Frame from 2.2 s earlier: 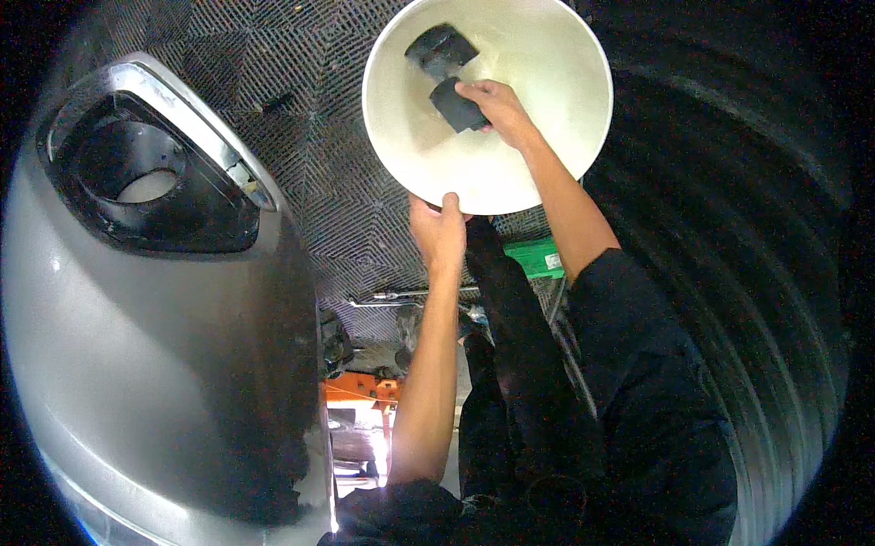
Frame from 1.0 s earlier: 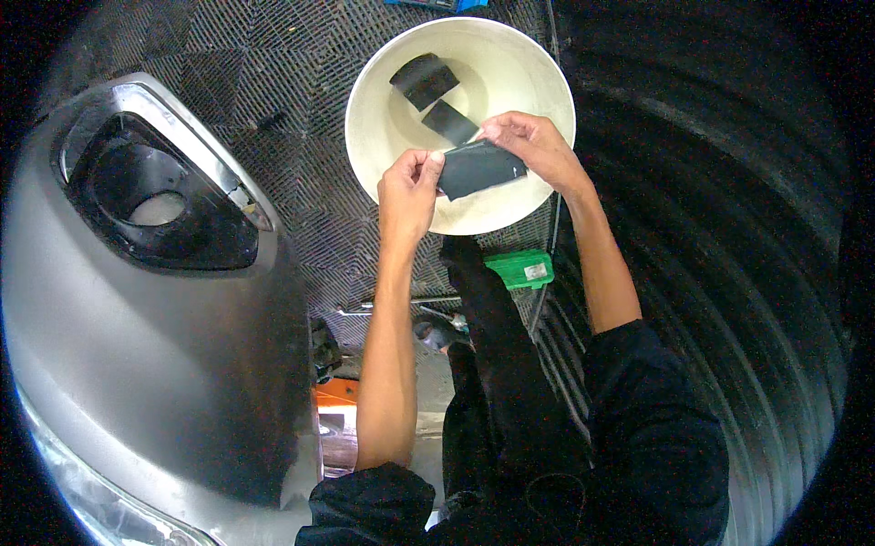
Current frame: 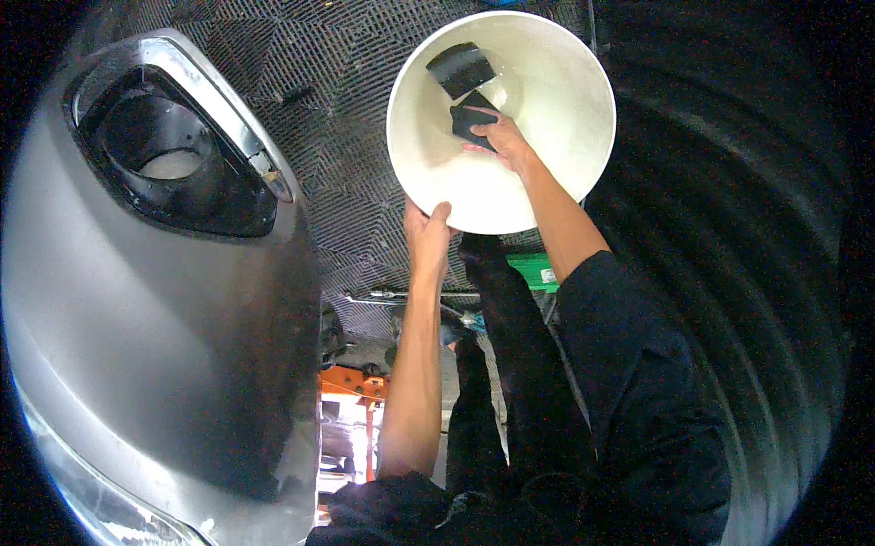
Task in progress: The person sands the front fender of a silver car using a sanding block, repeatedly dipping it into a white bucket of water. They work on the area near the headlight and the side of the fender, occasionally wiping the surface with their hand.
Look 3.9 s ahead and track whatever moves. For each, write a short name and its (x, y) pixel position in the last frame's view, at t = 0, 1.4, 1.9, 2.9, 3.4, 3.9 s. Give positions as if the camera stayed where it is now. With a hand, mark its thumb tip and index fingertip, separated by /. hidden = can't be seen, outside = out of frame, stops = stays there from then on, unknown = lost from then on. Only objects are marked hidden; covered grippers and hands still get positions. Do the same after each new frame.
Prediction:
dark gray sandpaper piece: (472, 126) (426, 318) outside outside outside hidden
left hand: (447, 197)/(429, 180) outside outside outside stops
right hand: (464, 123)/(463, 118) (446, 339)/(417, 260) outside unknown

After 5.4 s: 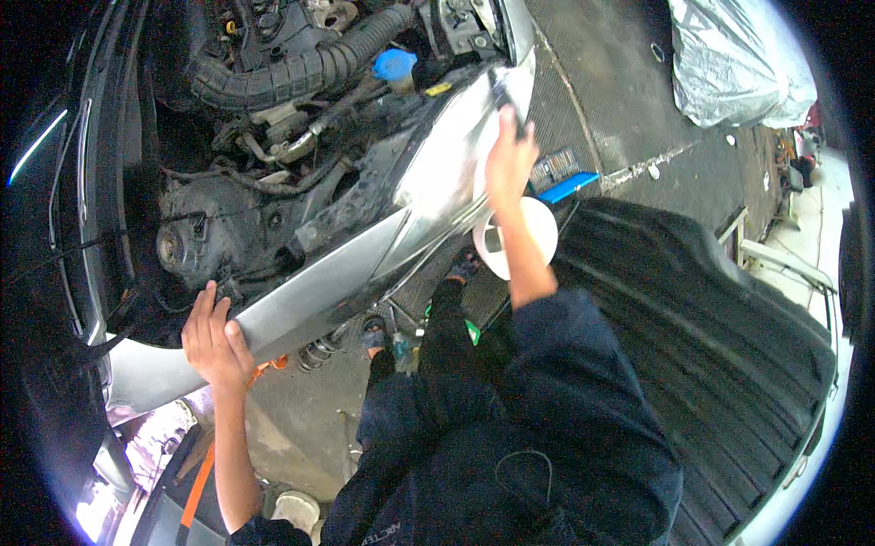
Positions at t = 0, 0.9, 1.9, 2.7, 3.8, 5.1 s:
dark gray sandpaper piece: (507, 109) (502, 111) (552, 90) (502, 97) (514, 88) (486, 110)
left hand: (229, 317)/(223, 299) (220, 330)/(214, 310) (214, 330)/(207, 308) (216, 327)/(211, 308) (218, 324)/(210, 307) (214, 330)/(206, 313)
right hand: (510, 113)/(516, 116) (486, 114)/(494, 100) (557, 80)/(552, 72) (488, 103)/(490, 77) (492, 96)/(505, 77) (453, 127)/(466, 102)

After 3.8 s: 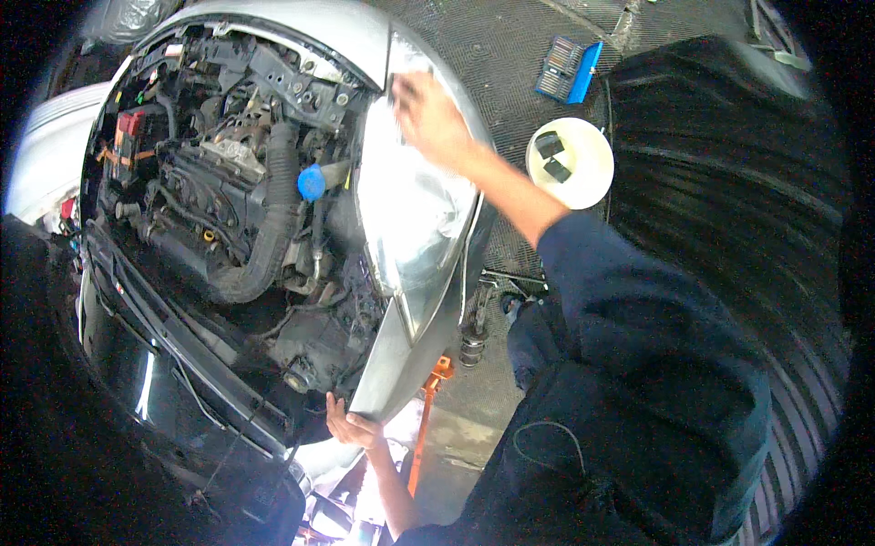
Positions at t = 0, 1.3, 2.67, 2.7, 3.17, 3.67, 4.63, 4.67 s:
dark gray sandpaper piece: (405, 94) (392, 155) (392, 147) (392, 147) (384, 135) (396, 171) (390, 176) (385, 146)
right hand: (399, 117)/(393, 88) (389, 183)/(378, 156) (403, 253)/(385, 214) (403, 239)/(386, 199) (386, 162)/(380, 115) (391, 196)/(380, 179) (409, 166)/(379, 167) (408, 152)/(379, 150)

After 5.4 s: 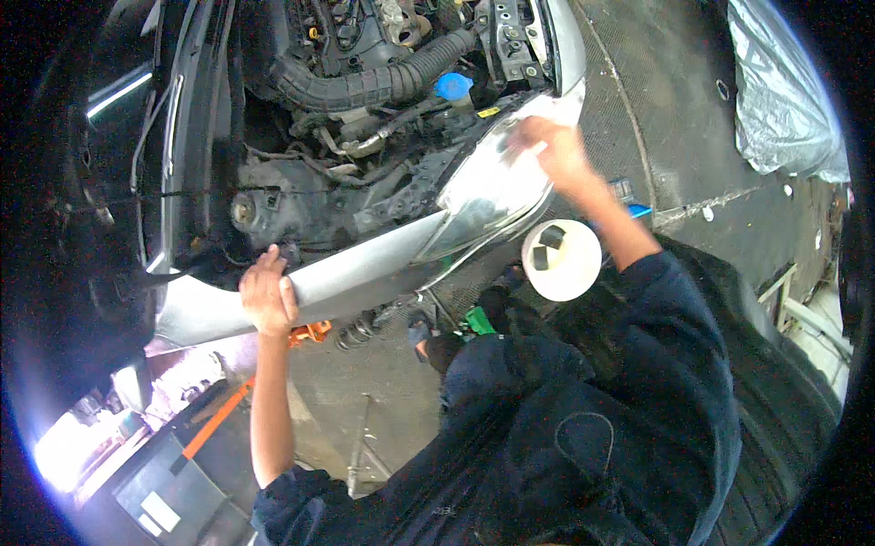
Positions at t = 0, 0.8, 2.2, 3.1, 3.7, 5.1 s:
dark gray sandpaper piece: (521, 139) (525, 138) (545, 102) (534, 87) (541, 123) (546, 58)
right hand: (514, 159)/(506, 143) (544, 147)/(519, 124) (549, 99)/(557, 95) (532, 74)/(537, 87) (548, 127)/(529, 121) (543, 64)/(540, 51)

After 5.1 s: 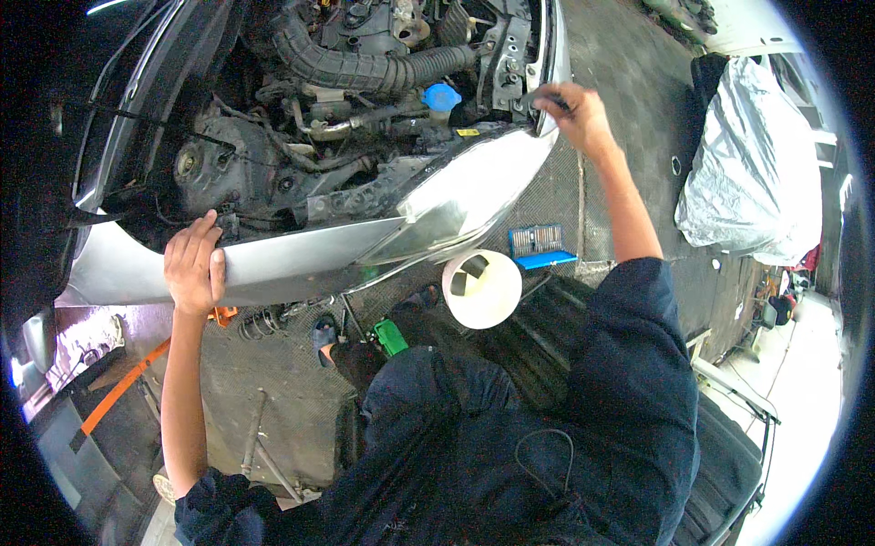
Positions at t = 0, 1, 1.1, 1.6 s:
dark gray sandpaper piece: (545, 101) (504, 146) (507, 151) (508, 158)
right hand: (542, 106)/(543, 93) (507, 149)/(502, 140) (508, 151)/(503, 141) (528, 158)/(513, 147)

